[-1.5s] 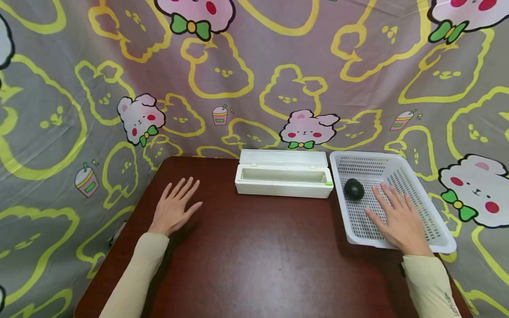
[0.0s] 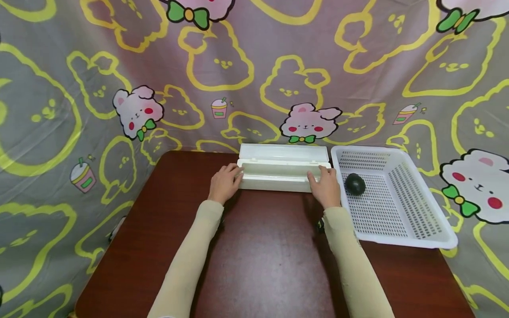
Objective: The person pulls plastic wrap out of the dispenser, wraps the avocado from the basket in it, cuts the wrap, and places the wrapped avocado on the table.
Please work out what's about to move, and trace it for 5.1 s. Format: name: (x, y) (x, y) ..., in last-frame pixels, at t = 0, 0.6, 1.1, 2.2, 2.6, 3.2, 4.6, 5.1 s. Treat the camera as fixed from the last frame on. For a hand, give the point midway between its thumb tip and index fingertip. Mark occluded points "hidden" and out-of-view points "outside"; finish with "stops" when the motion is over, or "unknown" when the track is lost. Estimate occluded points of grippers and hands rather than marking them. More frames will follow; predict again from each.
clear plastic wrap sheet: hidden hidden hidden (274, 175) (275, 173) (274, 171) (275, 166) (275, 163)
left hand: (243, 172) (236, 172) (236, 174) (236, 171) (236, 170) (236, 168) (237, 159) (236, 153)
right hand: (316, 169) (312, 172) (311, 177) (315, 180) (314, 178) (313, 174) (315, 163) (317, 156)

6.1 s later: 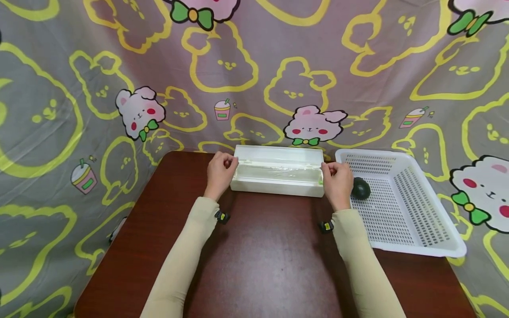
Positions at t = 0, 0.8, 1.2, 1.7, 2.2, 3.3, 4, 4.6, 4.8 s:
clear plastic wrap sheet: (278, 171) (278, 189) (277, 193) (278, 196) (277, 196) (276, 189) (277, 189) (277, 181) (278, 180)
left hand: (235, 162) (233, 194) (233, 202) (234, 207) (234, 197) (243, 181) (243, 179) (243, 172) (243, 171)
right hand: (325, 167) (323, 198) (321, 207) (320, 211) (321, 196) (311, 184) (315, 183) (315, 175) (316, 174)

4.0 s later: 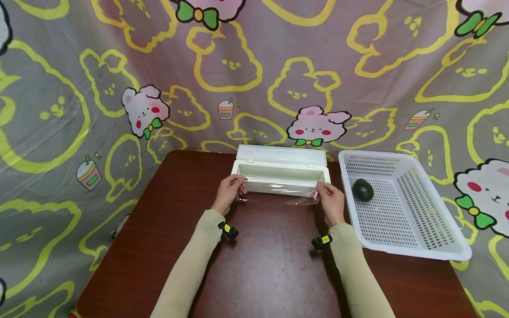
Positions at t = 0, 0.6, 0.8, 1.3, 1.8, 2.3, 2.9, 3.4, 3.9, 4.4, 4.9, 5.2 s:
clear plastic wrap sheet: (279, 189) (280, 181) (281, 180) (280, 175) (281, 172) (282, 170) (282, 175) (281, 189) (278, 205) (277, 213) stops
left hand: (245, 179) (246, 172) (246, 170) (246, 165) (246, 160) (246, 156) (244, 160) (242, 178) (240, 195) (240, 208) (238, 217) (235, 203)
right hand: (317, 184) (318, 176) (318, 175) (319, 170) (320, 165) (322, 161) (324, 166) (323, 184) (320, 200) (318, 215) (317, 222) (322, 208)

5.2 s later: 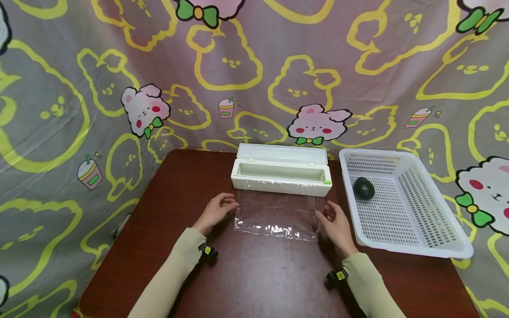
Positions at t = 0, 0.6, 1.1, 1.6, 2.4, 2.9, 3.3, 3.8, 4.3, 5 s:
clear plastic wrap sheet: (278, 211) (278, 208) (279, 204) (280, 198) (281, 183) (282, 176) (282, 182) (282, 200) (280, 220) (279, 233)
left hand: (236, 201) (246, 184) (245, 180) (246, 174) (246, 162) (246, 153) (245, 160) (244, 183) (242, 209) (240, 220)
right hand: (323, 207) (316, 189) (316, 185) (316, 181) (320, 168) (324, 161) (325, 168) (326, 192) (324, 211) (321, 226)

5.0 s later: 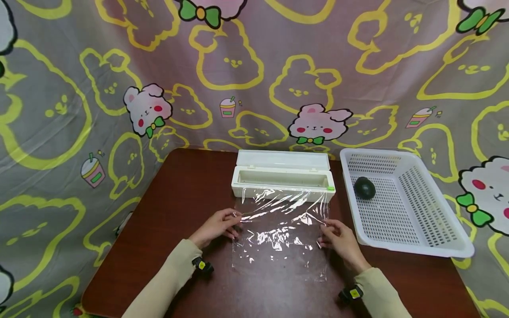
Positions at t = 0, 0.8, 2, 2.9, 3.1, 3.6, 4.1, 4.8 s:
clear plastic wrap sheet: (280, 231) (281, 228) (280, 216) (280, 213) (281, 210) (282, 198) (283, 188) (284, 191)
left hand: (241, 219) (235, 186) (248, 183) (251, 182) (254, 178) (254, 164) (254, 157) (254, 170)
right hand: (322, 225) (332, 195) (320, 188) (317, 183) (317, 180) (319, 170) (320, 163) (319, 174)

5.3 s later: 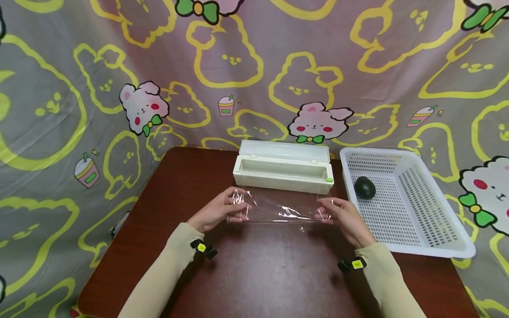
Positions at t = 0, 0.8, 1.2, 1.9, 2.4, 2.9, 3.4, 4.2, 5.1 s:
clear plastic wrap sheet: (281, 211) (279, 228) stops
left hand: (245, 201) (237, 236) (234, 242) (233, 228) (243, 171) (247, 168) stops
right hand: (320, 202) (317, 235) (317, 241) (320, 235) (315, 232) (322, 217) (354, 176) (380, 160) (367, 173)

